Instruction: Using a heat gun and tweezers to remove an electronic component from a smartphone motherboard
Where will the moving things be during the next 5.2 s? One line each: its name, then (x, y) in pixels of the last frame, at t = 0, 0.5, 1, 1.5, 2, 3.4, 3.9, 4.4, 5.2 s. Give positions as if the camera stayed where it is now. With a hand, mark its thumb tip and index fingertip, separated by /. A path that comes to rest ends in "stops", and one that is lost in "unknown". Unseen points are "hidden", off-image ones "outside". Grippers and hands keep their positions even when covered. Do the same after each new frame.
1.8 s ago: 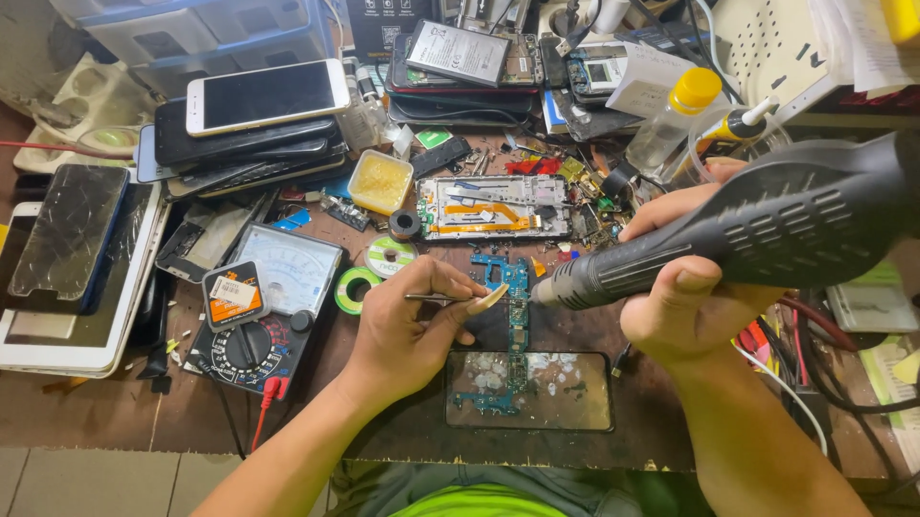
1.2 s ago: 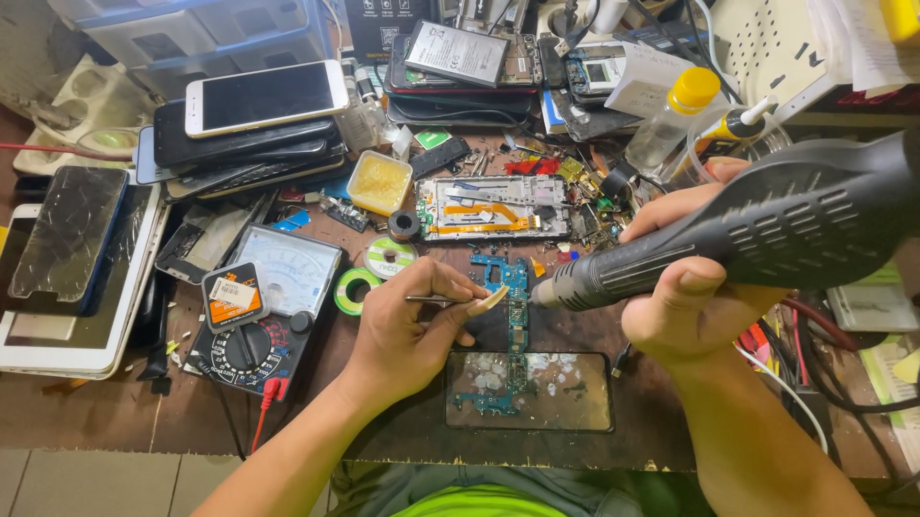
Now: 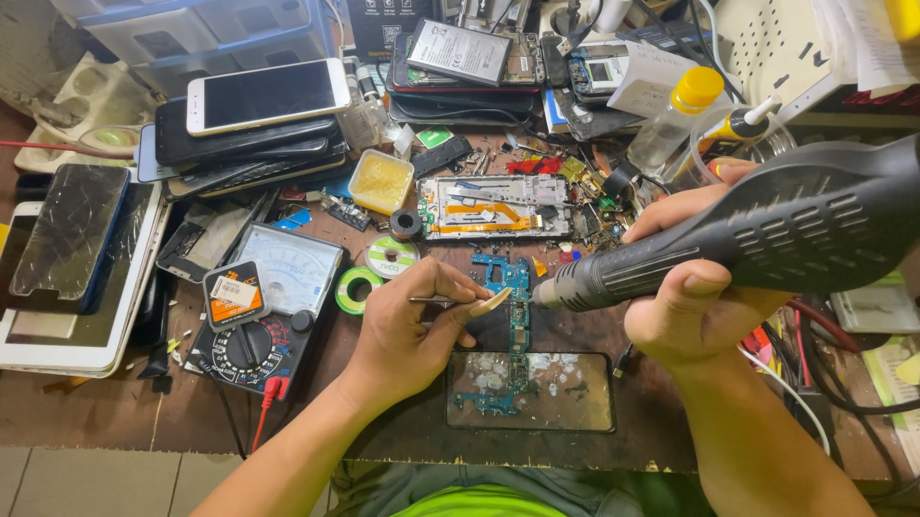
metal tweezers: (457, 302) (457, 301) (457, 302) (455, 300) (417, 294) (406, 275) (407, 276) (402, 280) (437, 300)
left hand: (469, 304)/(461, 305) (473, 305)/(461, 306) (472, 304)/(461, 305) (474, 303)/(461, 303) (448, 296)/(428, 297) (423, 273)/(411, 274) (424, 273)/(409, 273) (422, 278)/(402, 277) (453, 305)/(438, 289)
right hand: (704, 261)/(676, 226) (707, 263)/(677, 227) (706, 262)/(665, 236) (706, 260)/(683, 226) (728, 256)/(663, 249) (724, 254)/(659, 249) (722, 251)/(665, 245) (733, 256)/(661, 245) (720, 248)/(679, 218)

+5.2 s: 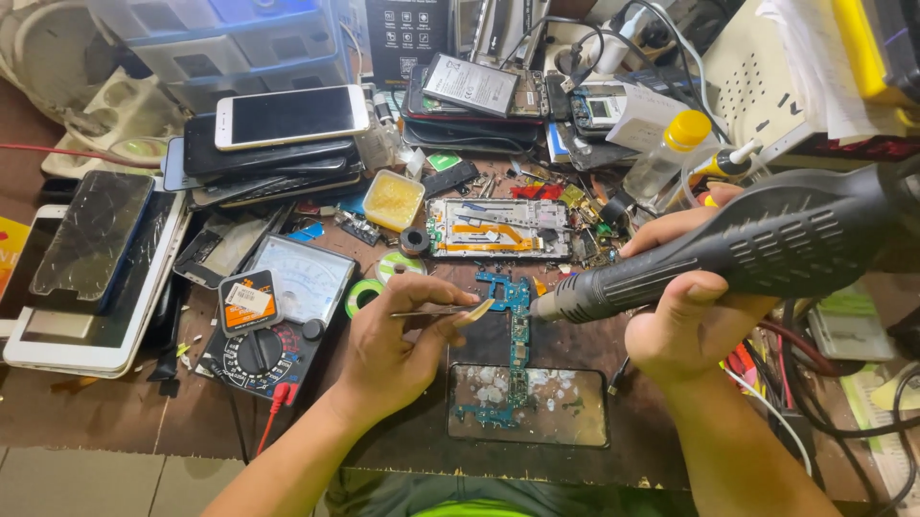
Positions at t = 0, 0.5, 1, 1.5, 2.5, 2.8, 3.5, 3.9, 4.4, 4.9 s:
black heat gun: (737, 251) (725, 252) (708, 290) (738, 287) (734, 280) stops
right hand: (708, 270)/(671, 245) (713, 260)/(640, 272) (710, 303)/(669, 297) (730, 290)/(659, 312) (719, 291)/(664, 288) (721, 293)/(656, 286) (716, 299)/(646, 293) (713, 302)/(648, 294) (699, 301)/(639, 300) (704, 299)/(647, 291)

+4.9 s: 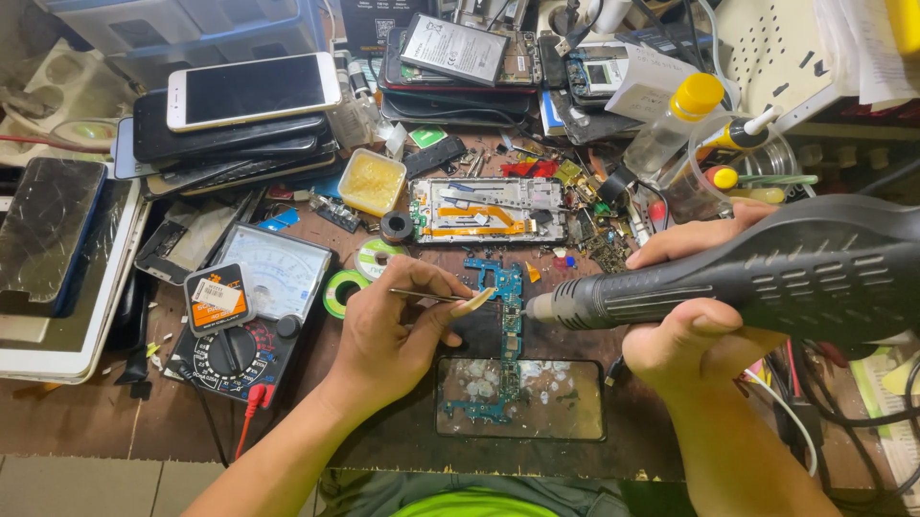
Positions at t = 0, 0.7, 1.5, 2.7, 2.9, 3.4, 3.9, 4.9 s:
right hand: (718, 304)/(650, 284) (715, 293)/(724, 231) (716, 303)/(679, 262) (717, 303)/(649, 288) (715, 301)/(643, 285) stops

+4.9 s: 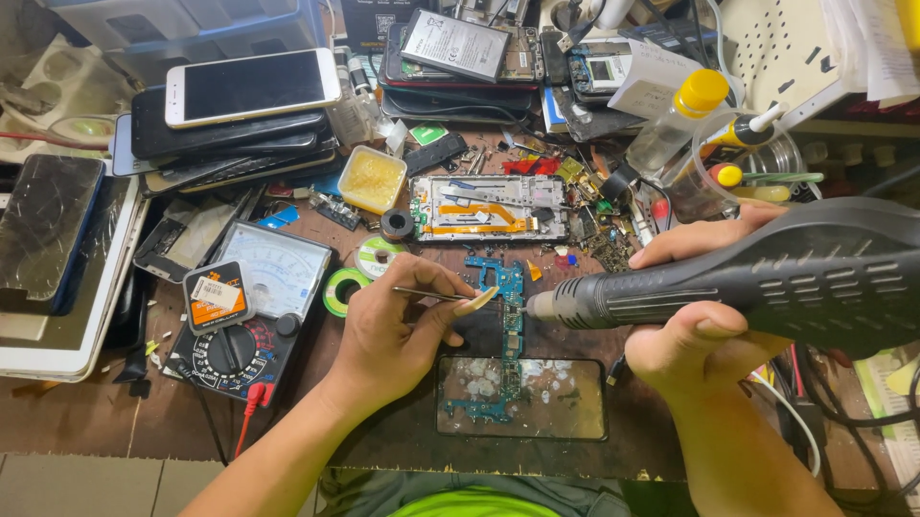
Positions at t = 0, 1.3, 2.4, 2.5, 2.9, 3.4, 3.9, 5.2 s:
right hand: (718, 298)/(645, 290) (718, 298)/(647, 288) (712, 299)/(645, 279) (716, 302)/(646, 276) (718, 303)/(647, 277) (714, 307)/(658, 274) (716, 307)/(652, 282) (714, 312)/(647, 286)

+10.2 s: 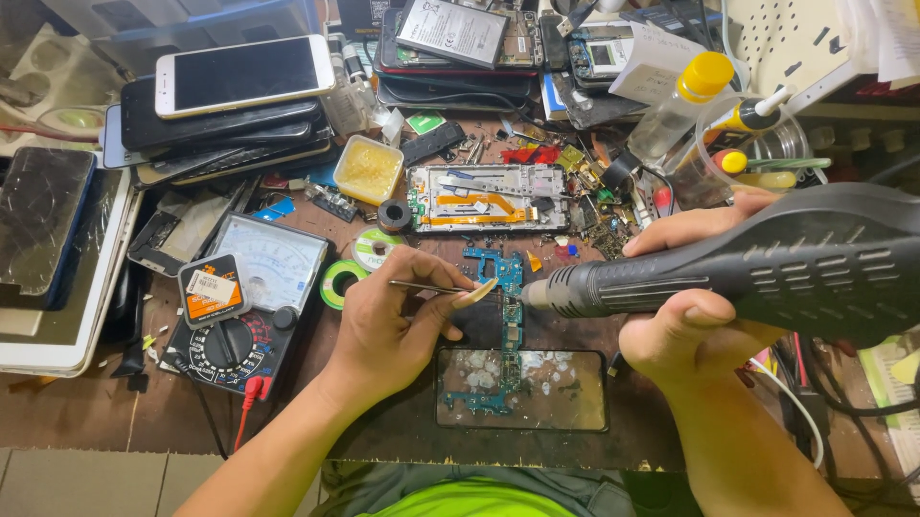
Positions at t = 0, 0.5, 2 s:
black heat gun: (742, 266) (742, 265) (791, 268)
metal tweezers: (443, 287) (442, 288) (366, 269)
left hand: (455, 294)/(441, 289) (457, 295)/(444, 289) (391, 269)/(361, 266)
right hand: (711, 295)/(639, 267) (711, 295)/(648, 272) (775, 283)/(771, 225)

